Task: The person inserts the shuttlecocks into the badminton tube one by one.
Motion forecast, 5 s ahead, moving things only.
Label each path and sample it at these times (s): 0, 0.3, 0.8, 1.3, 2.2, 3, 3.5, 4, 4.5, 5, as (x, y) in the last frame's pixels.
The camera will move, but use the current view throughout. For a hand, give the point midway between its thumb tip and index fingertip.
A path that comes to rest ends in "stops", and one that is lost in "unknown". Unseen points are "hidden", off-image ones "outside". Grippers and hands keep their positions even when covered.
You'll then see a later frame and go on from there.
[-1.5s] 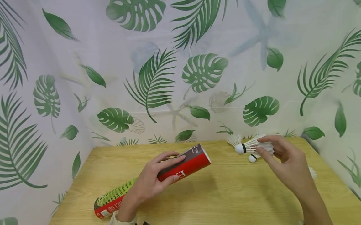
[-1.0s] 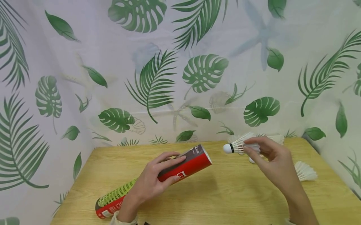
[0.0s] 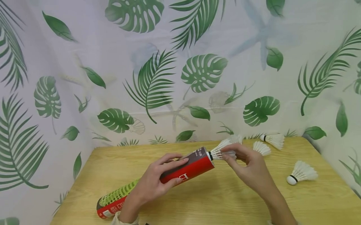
white feather shuttlecock: (221, 152) (218, 154) (216, 158) (216, 159) (215, 159) hidden hidden hidden hidden hidden
left hand: (191, 165) (192, 166) (194, 167) (194, 168) (195, 169) (196, 170) (191, 166) (190, 165) unknown
right hand: (225, 151) (221, 154) (217, 157) (217, 155) (217, 155) (217, 155) (238, 148) (270, 147) (290, 153) (297, 160)

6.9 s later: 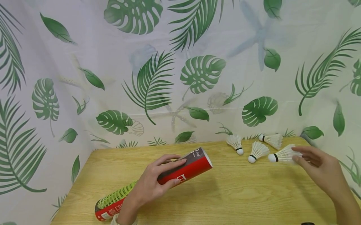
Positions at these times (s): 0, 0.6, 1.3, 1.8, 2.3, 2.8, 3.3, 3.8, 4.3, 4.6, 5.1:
red badminton tube: (154, 184) (154, 184) (160, 177) (165, 174) (164, 175) (166, 176) stops
white feather shuttlecock: (285, 154) (272, 149) (264, 142) (257, 133) (231, 137) (221, 141) (218, 141) (223, 143) (220, 145) stops
left hand: (189, 166) (189, 164) (189, 154) (193, 151) (191, 153) (195, 156) (197, 158) (200, 160) (200, 161) (200, 161) (197, 158)
right hand: (289, 149) (279, 145) (275, 141) (267, 135) (245, 140) (232, 146) (225, 149) (225, 152) (224, 151) (224, 151) (231, 143)

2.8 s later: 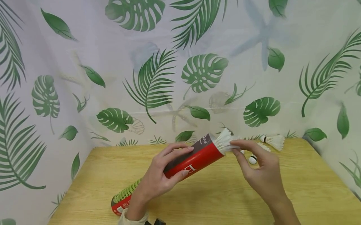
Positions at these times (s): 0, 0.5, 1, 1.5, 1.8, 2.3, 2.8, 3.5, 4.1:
white feather shuttlecock: (223, 142) (219, 143) (221, 145) (219, 147) (219, 146) (219, 148) (215, 145) stops
right hand: (233, 146) (226, 150) (226, 153) (225, 152) (225, 152) (232, 144) (248, 135) (257, 139) (259, 146)

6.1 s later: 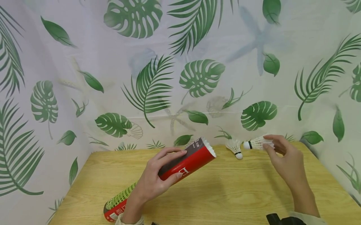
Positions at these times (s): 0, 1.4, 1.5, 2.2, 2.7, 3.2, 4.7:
white feather shuttlecock: (258, 144) (245, 139) (243, 140) (227, 145) (220, 148) (218, 149) (216, 149)
left hand: (189, 158) (191, 159) (191, 159) (192, 160) (193, 161) (194, 162) (197, 164)
right hand: (263, 139) (255, 140) (253, 141) (236, 146) (225, 150) (222, 151) (220, 154)

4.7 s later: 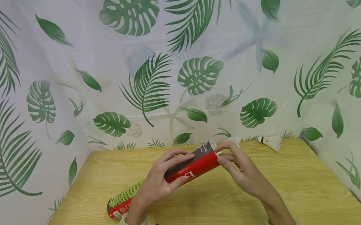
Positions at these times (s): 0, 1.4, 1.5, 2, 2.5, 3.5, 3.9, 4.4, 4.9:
white feather shuttlecock: (235, 142) (235, 142) (235, 142) (235, 142) (233, 146) (237, 151) (240, 147) (241, 142) (243, 141)
right hand: (220, 152) (236, 137) (237, 136) (237, 135) (236, 138) (237, 146) (241, 143) (244, 138) (248, 138)

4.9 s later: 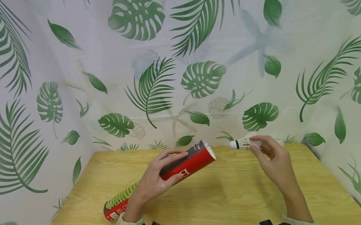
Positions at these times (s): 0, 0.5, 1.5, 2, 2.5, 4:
red badminton tube: (159, 181) (160, 181) (162, 182) (164, 182) (166, 182) (167, 185)
white feather shuttlecock: (244, 144) (241, 143) (224, 147) (220, 150) (219, 151) (220, 156)
left hand: (190, 160) (191, 160) (193, 161) (195, 162) (197, 164) (200, 166)
right hand: (250, 141) (247, 143) (232, 149) (224, 152) (221, 154) (222, 155)

